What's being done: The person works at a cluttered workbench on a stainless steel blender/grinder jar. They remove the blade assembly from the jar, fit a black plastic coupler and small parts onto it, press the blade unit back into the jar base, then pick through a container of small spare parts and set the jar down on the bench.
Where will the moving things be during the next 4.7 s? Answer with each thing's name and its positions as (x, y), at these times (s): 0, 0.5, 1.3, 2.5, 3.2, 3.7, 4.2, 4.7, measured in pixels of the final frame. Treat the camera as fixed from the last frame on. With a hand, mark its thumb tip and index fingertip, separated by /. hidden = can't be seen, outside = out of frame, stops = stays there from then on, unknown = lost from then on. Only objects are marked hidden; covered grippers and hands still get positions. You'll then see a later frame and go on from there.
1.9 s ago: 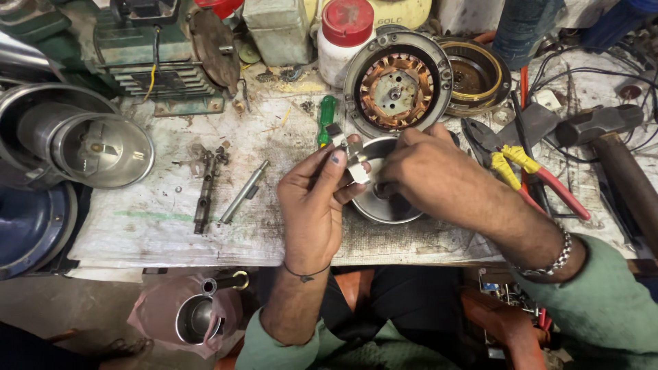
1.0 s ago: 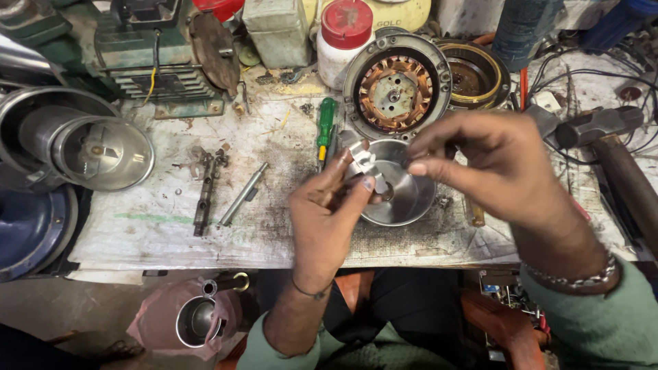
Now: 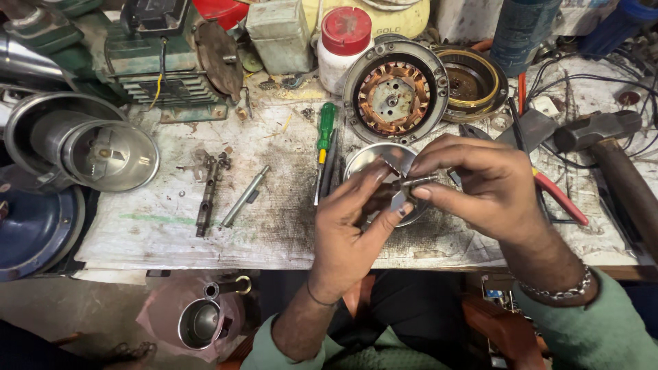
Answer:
metal blade assembly with shaft: (401, 183) (407, 187) (416, 196) (412, 209) (522, 297) (476, 263) (387, 193) (372, 176)
left hand: (403, 206)/(392, 162) (414, 207)/(402, 170) (406, 210)/(415, 178) (427, 231)/(425, 192) (526, 320)/(530, 277) (482, 288)/(487, 240) (401, 214)/(393, 177) (385, 194)/(361, 162)
right hand: (421, 192)/(418, 168) (432, 201)/(427, 172) (437, 201)/(434, 182) (504, 219)/(510, 186) (590, 364)/(601, 338) (564, 351)/(576, 342) (578, 327)/(581, 306) (434, 174)/(436, 147)

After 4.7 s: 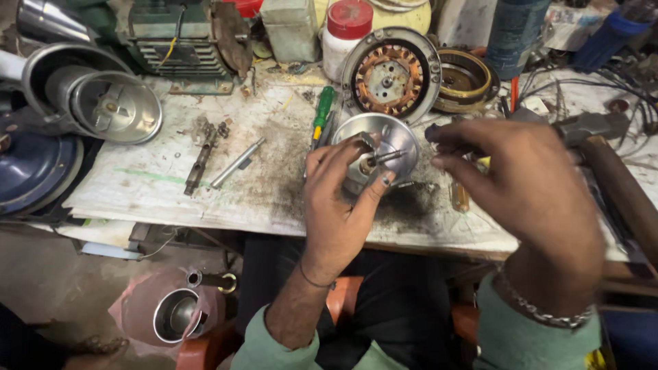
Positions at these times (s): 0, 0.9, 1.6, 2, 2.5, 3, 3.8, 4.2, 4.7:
steel grinder jar with black base: (378, 152) (378, 152) (403, 164) (410, 180) (408, 161) (410, 133) stops
metal blade assembly with shaft: (376, 157) (389, 132) (379, 136) (389, 154) (386, 157) (362, 150) (381, 157) (385, 153) (396, 158)
left hand: (387, 176)/(367, 142) (388, 150)/(381, 114) (384, 152)/(370, 117) (389, 176)/(385, 141) (383, 180)/(380, 141) (360, 173)/(359, 132) (376, 180)/(374, 139) (383, 174)/(380, 134) (399, 177)/(391, 141)
right hand: (434, 160)/(437, 136) (432, 170)/(433, 138) (437, 237)/(447, 183) (460, 239)/(461, 213) (470, 224)/(458, 193) (550, 186)/(552, 175) (463, 193)/(464, 190) (466, 190)/(468, 174) (498, 170)/(484, 159)

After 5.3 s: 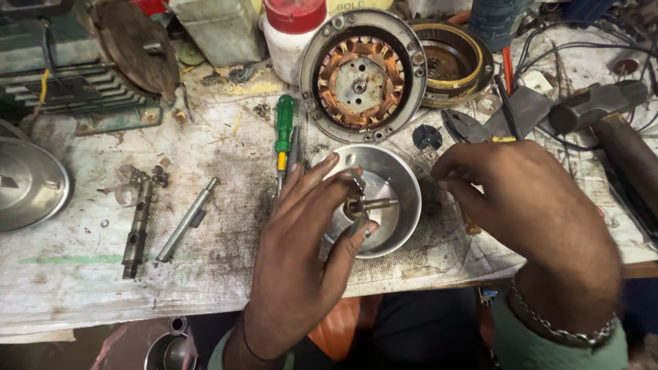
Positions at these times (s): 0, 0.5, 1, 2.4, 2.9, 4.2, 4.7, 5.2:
metal blade assembly with shaft: (365, 205) (368, 203) (387, 215) (407, 219) (409, 218) (357, 188) (334, 183) (334, 182)
small metal washer: (447, 193) (441, 185) (423, 212) (412, 221) (415, 220) hidden hidden hidden
left hand: (366, 228)/(353, 185) (370, 229)/(357, 188) (393, 243)/(379, 197) (399, 244)/(396, 200) (398, 246)/(397, 201) (360, 213)/(349, 174) (336, 209)/(325, 168) (337, 207)/(328, 166)
right hand: (443, 186)/(438, 167) (465, 194)/(449, 180) (451, 219)/(429, 196) (422, 240)/(416, 214) (431, 237)/(422, 208) (471, 183)/(462, 171) (492, 197)/(459, 186) (580, 177)/(592, 159)

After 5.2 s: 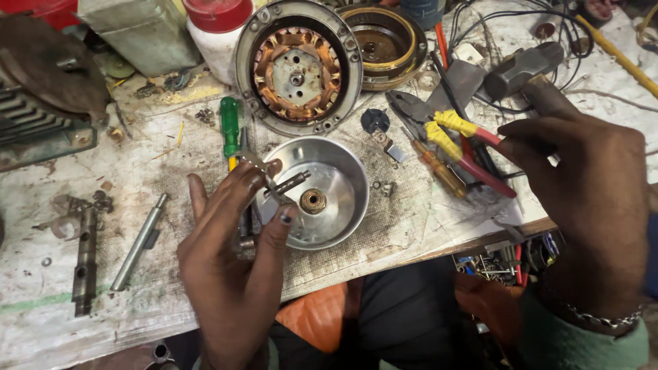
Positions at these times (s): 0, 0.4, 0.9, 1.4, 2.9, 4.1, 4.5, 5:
metal blade assembly with shaft: (278, 188) (277, 190) (300, 199) (329, 219) (380, 255) (370, 197) (362, 204) (362, 209)
left hand: (285, 212)/(269, 173) (282, 215)/(266, 175) (307, 225)/(291, 185) (351, 239)/(335, 205) (384, 287)/(369, 231) (377, 233)/(347, 187) (364, 231)/(340, 188) (356, 235)/(342, 183)
right hand: (508, 148)/(516, 131) (429, 185)/(428, 176) (435, 211)/(427, 195) (443, 208)/(429, 188) (395, 233)/(400, 202) (449, 205)/(427, 184) (399, 215)/(380, 182) (383, 230)/(375, 199)

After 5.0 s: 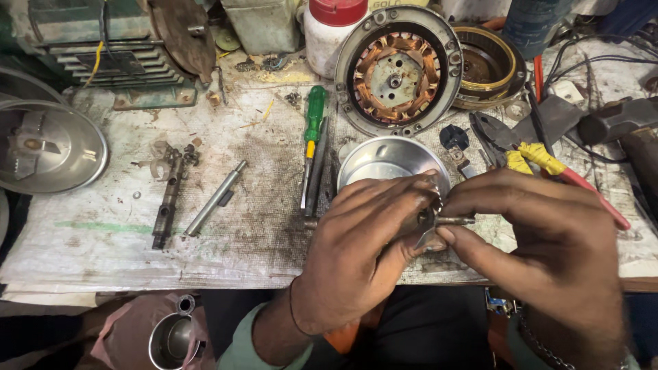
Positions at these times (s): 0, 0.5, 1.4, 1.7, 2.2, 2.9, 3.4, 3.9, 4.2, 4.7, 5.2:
steel grinder jar with black base: (393, 166) (401, 193) (384, 220) (375, 222) (371, 213) (387, 220) (398, 219) (418, 239) (412, 229) (417, 236) (436, 246)
metal blade assembly with shaft: (436, 218) (382, 181) (376, 216) (371, 218) (368, 209) hidden hidden hidden hidden hidden hidden
left hand: (421, 242)/(425, 189) (378, 208)/(371, 161) (371, 236)/(370, 202) (366, 235)/(365, 205) (364, 233)/(358, 201) (365, 231)/(374, 213) (381, 248)/(350, 190) (407, 253)/(414, 187) (402, 248)/(397, 172) (400, 291)/(407, 195) (405, 306)/(411, 221)
right hand: (450, 244)/(449, 212) (443, 249)/(447, 212) (430, 276)/(429, 245) (416, 280)/(418, 246) (376, 267)/(391, 157) (430, 301)/(449, 168) (425, 298)/(444, 176) (416, 310)/(458, 157) (401, 310)/(474, 165) (477, 287)/(455, 217) (492, 290)/(502, 187)

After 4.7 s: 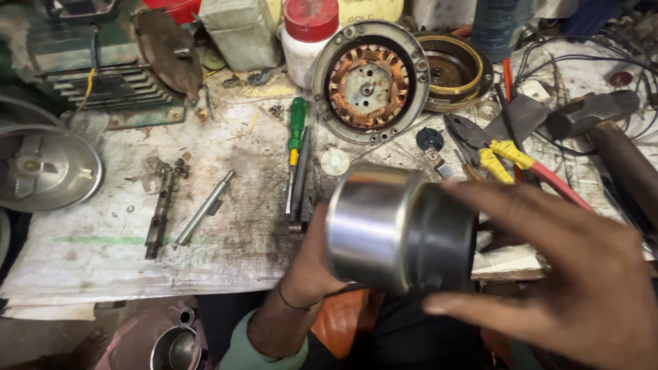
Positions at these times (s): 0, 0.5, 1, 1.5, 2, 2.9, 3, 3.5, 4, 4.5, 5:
steel grinder jar with black base: (401, 231) (418, 238) (403, 222) (408, 227) (394, 227) (386, 224) (391, 227) (379, 218) (385, 215) (381, 210) (387, 205)
left hand: (389, 287)/(392, 193) (393, 300)/(395, 217) (396, 261)/(389, 211) (392, 266)/(375, 222) (396, 277)/(383, 170) (362, 264)/(367, 180) (383, 281)/(377, 182) (372, 262)/(360, 173) (385, 245)/(379, 170) (372, 249)/(371, 184) (354, 201)/(378, 167)
right hand: (465, 279)/(439, 211) (479, 281)/(481, 179) (456, 223)/(497, 110) (447, 241)/(485, 133) (423, 278)/(520, 136) (428, 337)/(460, 165) (424, 289)/(448, 172) (500, 199)/(461, 171) (471, 220)/(461, 183) (438, 259)/(421, 231) (451, 304)/(470, 157)

